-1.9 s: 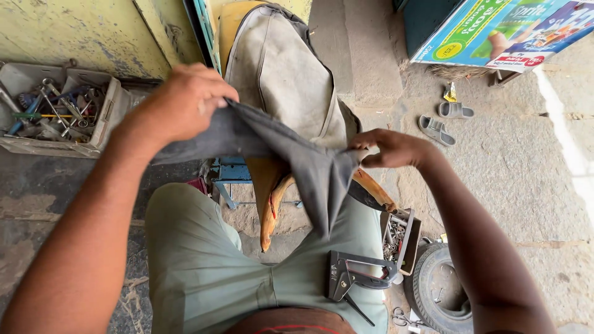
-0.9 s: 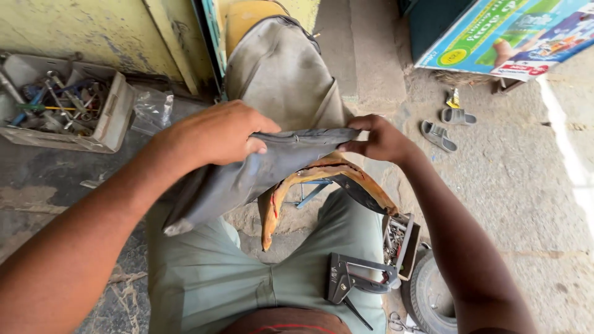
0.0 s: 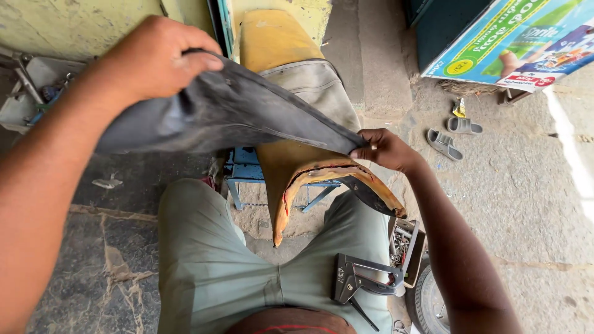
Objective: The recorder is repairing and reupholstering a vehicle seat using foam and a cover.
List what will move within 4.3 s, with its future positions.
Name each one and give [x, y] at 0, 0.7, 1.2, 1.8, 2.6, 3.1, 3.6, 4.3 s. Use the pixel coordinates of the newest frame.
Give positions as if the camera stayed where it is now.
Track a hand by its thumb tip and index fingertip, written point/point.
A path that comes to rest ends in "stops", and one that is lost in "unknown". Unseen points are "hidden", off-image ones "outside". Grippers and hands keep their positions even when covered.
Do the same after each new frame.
black vinyl seat cover with grey lining: [255, 107] [287, 141] [301, 134] [308, 139] [260, 103] [291, 81] [347, 105] [317, 142]
left hand: [219, 69]/[220, 59] [276, 132]/[276, 127] [296, 154]/[300, 149] [294, 151]/[304, 150] [193, 46]/[194, 34] unknown
right hand: [353, 157]/[351, 151] [334, 152]/[334, 153] [340, 152]/[340, 155] [340, 158]/[342, 162] [406, 145]/[395, 141] [420, 130]/[413, 132] [411, 228]/[409, 217] [340, 196]/[324, 185]

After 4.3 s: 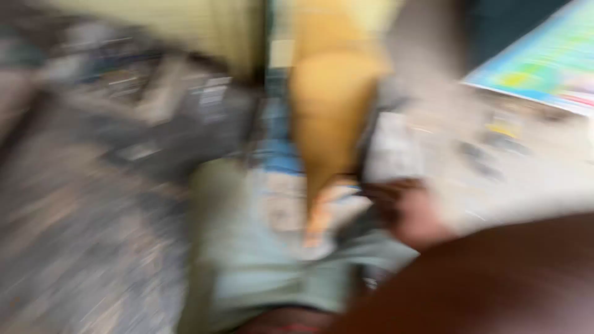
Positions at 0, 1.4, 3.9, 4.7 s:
black vinyl seat cover with grey lining: [388, 153] [371, 166] [391, 71] [373, 87]
left hand: [378, 131]/[382, 114] [353, 119]/[344, 78] outside [376, 119]/[370, 111]
right hand: [399, 211]/[386, 196] [369, 292]/[361, 278] [509, 21]/[516, 22] [367, 154]/[371, 124]

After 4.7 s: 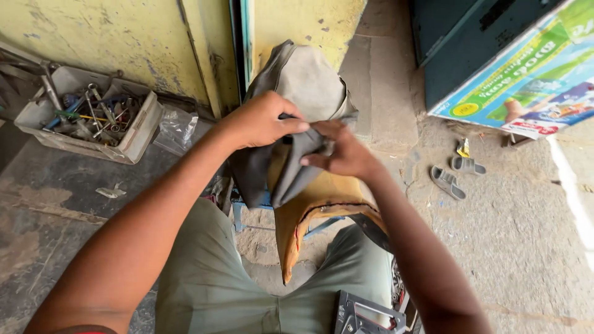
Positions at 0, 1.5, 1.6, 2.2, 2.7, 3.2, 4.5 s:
black vinyl seat cover with grey lining: [297, 102] [308, 191] [302, 192] [300, 197] [304, 189] [311, 194] [314, 212]
left hand: [304, 132]/[300, 124] [331, 308]/[324, 286] [329, 309]/[320, 299] outside/[319, 320] [276, 146]/[272, 134] [309, 160]/[313, 141] [294, 120]/[286, 80]
right hand: [304, 166]/[303, 137] [349, 192]/[357, 175] [309, 168]/[329, 141] [290, 163]/[314, 137] [297, 180]/[313, 158] [227, 304]/[228, 294] outside

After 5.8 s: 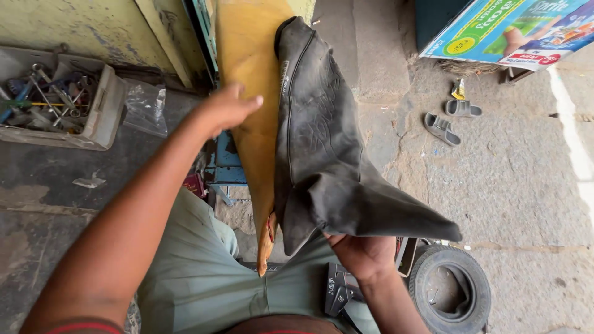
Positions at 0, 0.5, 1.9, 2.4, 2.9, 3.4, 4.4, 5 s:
black vinyl seat cover with grey lining: [325, 153] [311, 108] [289, 175] [295, 178] [287, 162] [288, 158] [279, 150] [279, 141]
left hand: [265, 96]/[247, 86] [275, 107]/[316, 128] [210, 210]/[232, 186] [230, 259]/[246, 245] [231, 226]/[238, 219] [228, 170]/[241, 170] [221, 138]/[215, 142] [225, 148]/[223, 153]
right hand: [371, 192]/[346, 184] [380, 113]/[370, 88] [377, 185]/[369, 189] [366, 173]/[354, 175] [358, 159]/[359, 160] [353, 150]/[333, 170] [344, 117]/[328, 133] [328, 125]/[320, 133]

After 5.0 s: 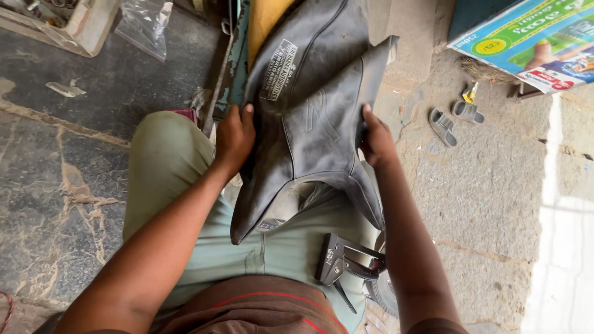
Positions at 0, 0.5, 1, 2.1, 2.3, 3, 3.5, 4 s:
black vinyl seat cover with grey lining: [311, 111] [310, 111] [307, 109] [314, 110] [315, 112] [323, 131] [321, 147] [341, 100]
left hand: [251, 106]/[246, 111] [252, 104]/[244, 110] [298, 171]/[305, 136] [297, 115]/[279, 120] [295, 115]/[278, 123] [338, 40]/[329, 31] [361, 62]/[354, 57] unknown
right hand: [369, 107]/[355, 113] [361, 122]/[366, 137] [303, 172]/[318, 130] [335, 127]/[347, 141] [339, 118]/[347, 130] [374, 109]/[365, 118] [424, 64]/[385, 66] [438, 71]/[461, 28]

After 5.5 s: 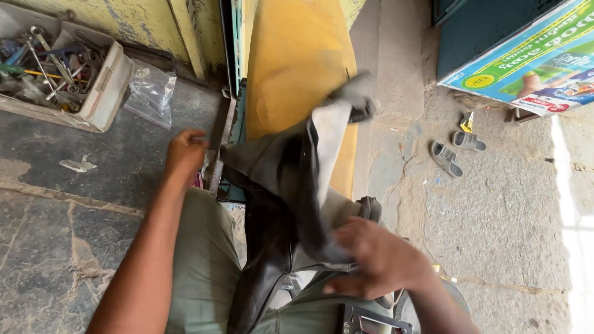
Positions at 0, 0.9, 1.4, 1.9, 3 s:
black vinyl seat cover with grey lining: [292, 190] [302, 180] [262, 136] [243, 138] [269, 151]
yellow foam motorcycle seat: [292, 93] [323, 53] [410, 89] [348, 128] [350, 129]
left hand: [209, 142]/[212, 130] [261, 76]/[258, 75] [352, 47]/[331, 25] [314, 125]/[334, 90] [313, 126]/[333, 87]
right hand: [337, 281]/[335, 256] [341, 151]/[341, 138] [292, 191]/[301, 169] [305, 208]/[311, 189] [432, 179]/[458, 152]

